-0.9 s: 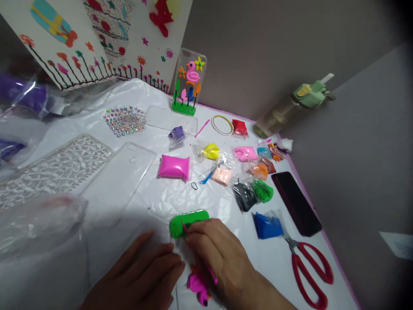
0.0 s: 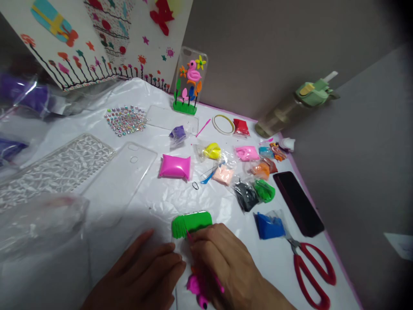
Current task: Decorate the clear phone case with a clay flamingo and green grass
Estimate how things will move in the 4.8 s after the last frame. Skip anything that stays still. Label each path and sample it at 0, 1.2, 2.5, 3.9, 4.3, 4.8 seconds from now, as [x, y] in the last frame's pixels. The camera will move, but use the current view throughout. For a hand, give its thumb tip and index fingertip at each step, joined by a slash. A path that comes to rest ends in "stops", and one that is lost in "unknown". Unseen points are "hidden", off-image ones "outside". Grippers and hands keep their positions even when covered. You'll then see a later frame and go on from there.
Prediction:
pink clay sculpting tool: [206, 262] [208, 246] [208, 258] [211, 248] [209, 250] [211, 256]
left hand: [180, 291]/[184, 273] [178, 287]/[184, 274] [184, 286]/[186, 261] [181, 283]/[186, 261] [184, 287]/[186, 262] [180, 286]/[185, 262]
right hand: [199, 259]/[191, 260] [204, 241]/[193, 240] [206, 249]/[193, 250] [207, 243]/[195, 243] [206, 244]/[192, 242] [209, 249]/[197, 255]

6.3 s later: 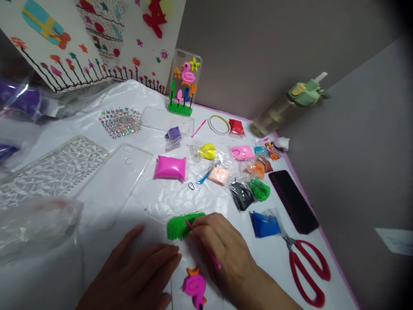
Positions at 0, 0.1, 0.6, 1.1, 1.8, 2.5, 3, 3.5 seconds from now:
pink clay sculpting tool: [203, 244] [201, 248] [205, 254] [207, 259] [211, 258] [203, 244] [206, 249] [209, 254]
right hand: [201, 238]/[189, 240] [201, 238]/[188, 240] [204, 244]/[190, 247] [206, 254]/[194, 259] [209, 258]/[195, 260] [203, 240]/[189, 241] [207, 242]/[192, 246] [208, 255]/[195, 254]

